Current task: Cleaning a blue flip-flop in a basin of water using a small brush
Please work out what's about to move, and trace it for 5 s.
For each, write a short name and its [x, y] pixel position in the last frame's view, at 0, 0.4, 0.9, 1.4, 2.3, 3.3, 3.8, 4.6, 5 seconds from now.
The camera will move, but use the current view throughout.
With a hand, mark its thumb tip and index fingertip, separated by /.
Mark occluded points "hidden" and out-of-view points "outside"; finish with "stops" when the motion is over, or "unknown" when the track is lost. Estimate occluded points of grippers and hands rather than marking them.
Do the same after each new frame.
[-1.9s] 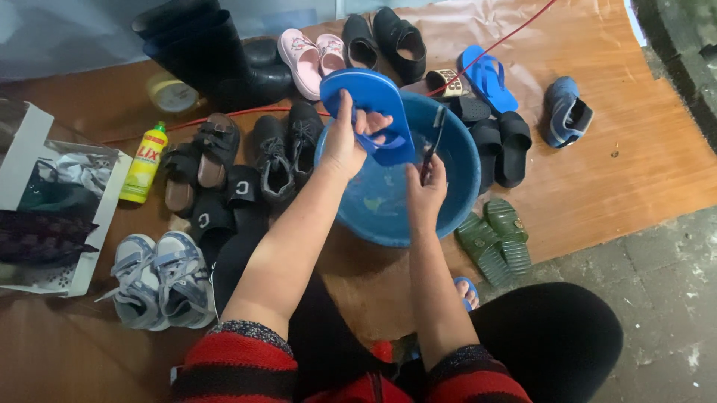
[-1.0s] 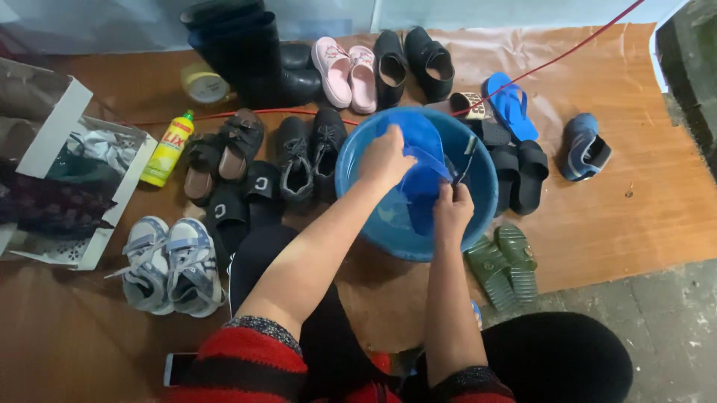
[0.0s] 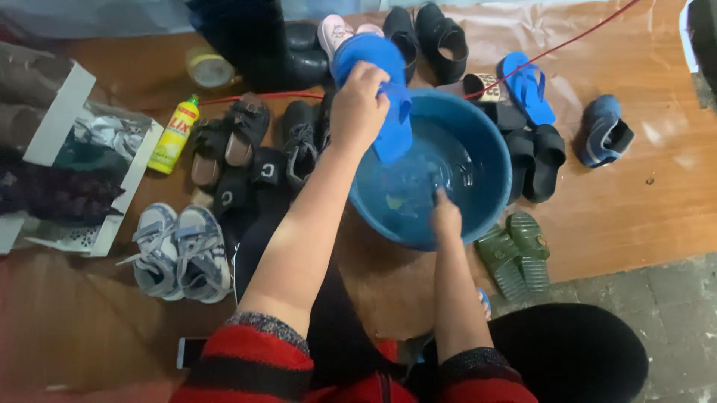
blue flip-flop: [381, 96] [382, 102] [391, 111] [393, 111] [386, 102] [392, 116] [400, 120] [395, 114] [394, 109]
small black toothbrush: [436, 186] [438, 180] [417, 151] [429, 148] [424, 153] [441, 152] [438, 147] [446, 153] [442, 145]
left hand: [381, 91]/[386, 81] [367, 86]/[361, 80] [376, 96]/[373, 92] [378, 97]/[370, 94] [369, 87]/[364, 88] [385, 107]/[375, 101] [390, 109]/[381, 105] [394, 96]/[374, 101] [379, 107]/[374, 114]
right hand: [438, 209]/[439, 192] [442, 199]/[442, 185] [419, 175]/[424, 154] [425, 178]/[433, 158] [424, 184]/[428, 163] [438, 182]/[443, 162] [435, 178]/[441, 158] [444, 180]/[450, 162] [435, 176]/[439, 158]

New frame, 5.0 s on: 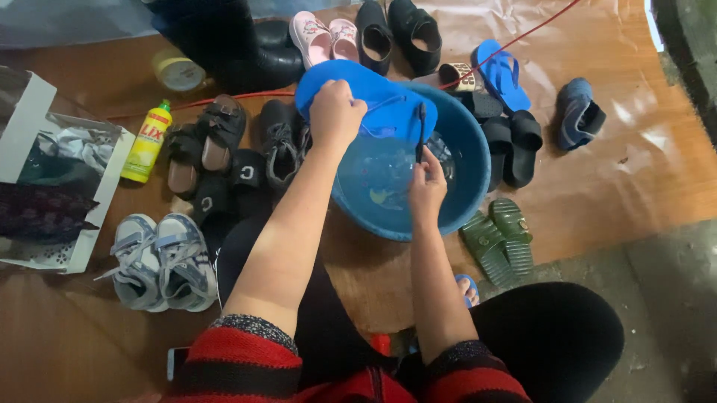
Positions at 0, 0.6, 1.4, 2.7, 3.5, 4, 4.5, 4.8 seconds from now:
blue flip-flop: [370, 103] [359, 108] [358, 103] [400, 116] [405, 132] [414, 128] [419, 133] [413, 143]
small black toothbrush: [421, 137] [396, 138] [422, 159] [425, 104] [384, 107] [401, 124] [401, 126] [405, 120]
left hand: [355, 102]/[350, 109] [354, 94]/[349, 98] [354, 88]/[347, 93] [430, 124]/[426, 131] [377, 146]/[385, 115] [386, 152]/[393, 121] [385, 138]/[381, 126] [388, 139]/[382, 129]
right hand: [416, 168]/[419, 149] [413, 165]/[407, 146] [440, 170]/[431, 159] [404, 152]/[401, 147] [428, 136]/[418, 129] [425, 127]/[433, 129] [424, 130]/[432, 121] [438, 128]/[435, 122]

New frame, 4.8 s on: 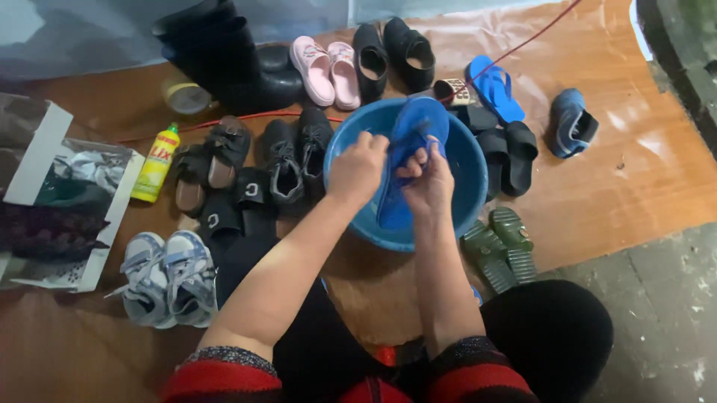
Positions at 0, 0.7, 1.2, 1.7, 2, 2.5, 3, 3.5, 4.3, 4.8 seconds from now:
blue flip-flop: [410, 159] [413, 159] [419, 161] [415, 168] [416, 165] [412, 159] [424, 164] [431, 158] [425, 172] [417, 171]
small black toothbrush: [401, 138] [398, 142] [396, 155] [395, 159] [388, 136] [398, 145] [404, 154] [400, 136] [391, 164] [386, 145]
left hand: [385, 156]/[380, 147] [378, 152]/[380, 136] [383, 166]/[385, 148] [377, 165]/[379, 151] [378, 153]/[374, 135] [382, 158]/[376, 140] [383, 167]/[374, 158] [383, 153]/[370, 140] [377, 168]/[373, 174] [374, 152]/[367, 158]
right hand: [434, 144]/[430, 139] [441, 145]/[433, 149] [447, 146]/[438, 152] [436, 149]/[431, 156] [424, 152]/[426, 162] [415, 152]/[415, 157] [425, 153]/[421, 157] [434, 150]/[434, 140] [449, 153]/[448, 143] [441, 154]/[441, 147]

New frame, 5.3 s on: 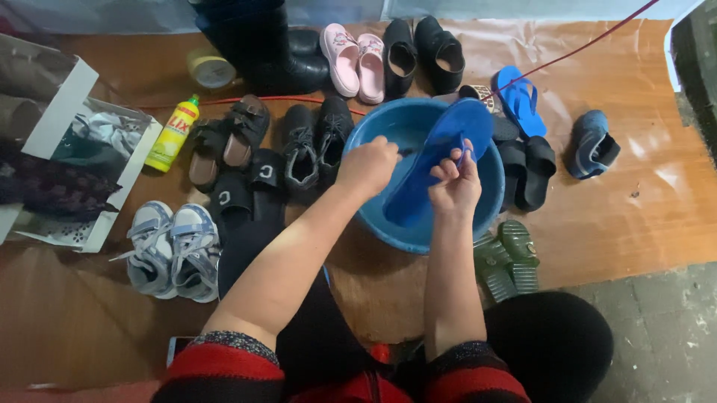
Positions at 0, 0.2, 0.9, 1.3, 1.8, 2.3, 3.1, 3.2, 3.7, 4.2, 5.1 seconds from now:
blue flip-flop: [437, 160] [435, 168] [421, 149] [421, 139] [430, 160] [432, 147] [401, 139] [401, 139] [396, 147] [416, 155] [415, 136]
small black toothbrush: [406, 152] [404, 143] [421, 128] [455, 134] [443, 158] [477, 168] [420, 221] [433, 212] [453, 202] [460, 131] [455, 150]
left hand: [392, 153]/[387, 162] [394, 149]/[385, 153] [414, 151]/[407, 148] [428, 153]/[424, 145] [446, 141]/[423, 145] [433, 128]/[434, 134] [403, 119]/[396, 123] [404, 120]/[398, 122] [403, 132]/[400, 125] [426, 152]/[424, 148] [420, 129]/[423, 132]
right hand: [467, 154]/[466, 143] [463, 150]/[462, 144] [433, 131]/[423, 135] [433, 135]/[425, 137] [429, 161]/[426, 152] [457, 177]/[450, 151] [434, 222]/[423, 219] [438, 214]/[426, 207] [465, 214]/[449, 204] [486, 138]/[473, 126] [482, 145]/[473, 144]

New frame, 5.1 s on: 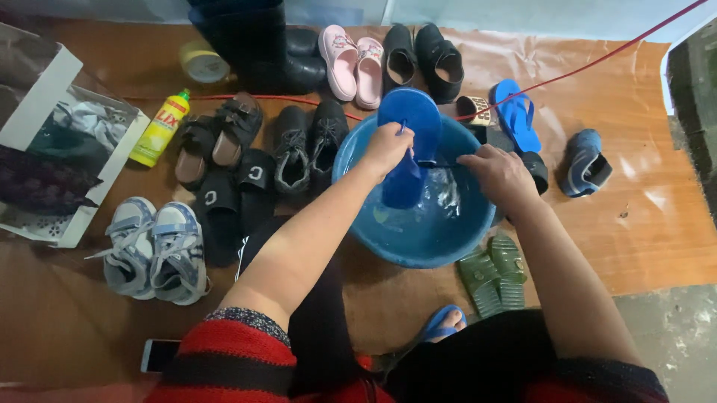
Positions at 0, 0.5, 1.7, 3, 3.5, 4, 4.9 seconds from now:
blue flip-flop: [407, 148] [408, 148] [407, 150] [408, 139] [409, 133] [389, 127] [408, 130]
small black toothbrush: [446, 165] [444, 162] [450, 164] [451, 127] [447, 142] [441, 165] [450, 136]
left hand: [412, 141]/[415, 144] [413, 138]/[412, 146] [414, 137]/[413, 142] [408, 109]/[407, 123] [396, 101]/[401, 119] [376, 90]/[383, 109] [394, 98]/[399, 118]
right hand: [473, 161]/[464, 160] [470, 164]/[456, 156] [472, 164]/[459, 154] [475, 141]/[465, 128] [465, 151]/[453, 140] [471, 167]/[457, 158] [468, 149]/[459, 138]

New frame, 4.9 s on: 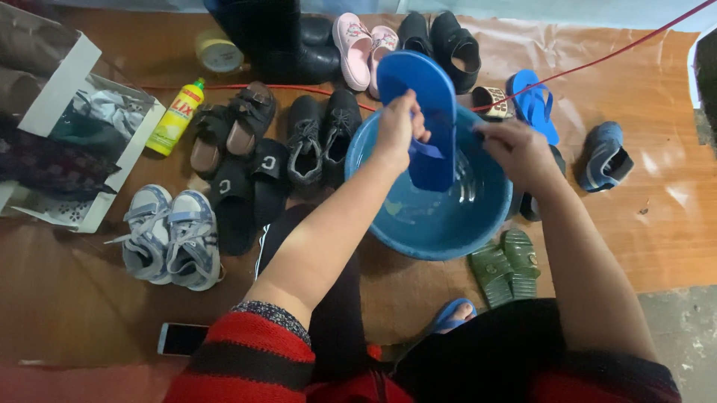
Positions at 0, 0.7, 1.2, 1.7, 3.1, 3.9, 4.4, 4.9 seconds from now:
blue flip-flop: [423, 121] [428, 133] [416, 110] [387, 95] [421, 109] [405, 107] stops
small black toothbrush: [466, 128] [471, 117] [467, 133] [458, 153] [466, 143] [463, 144] [494, 125] [450, 133]
left hand: [409, 88]/[414, 109] [413, 97]/[418, 116] [396, 78]/[400, 101] [361, 65]/[369, 84] [414, 80]/[429, 73] [386, 73]/[402, 68] stops
right hand: [484, 141]/[476, 130] [495, 130]/[485, 116] [486, 143]/[475, 134] [484, 157]/[470, 145] [487, 151]/[477, 139] [486, 157]/[473, 144] [483, 149]/[487, 133] [456, 143]/[453, 132]

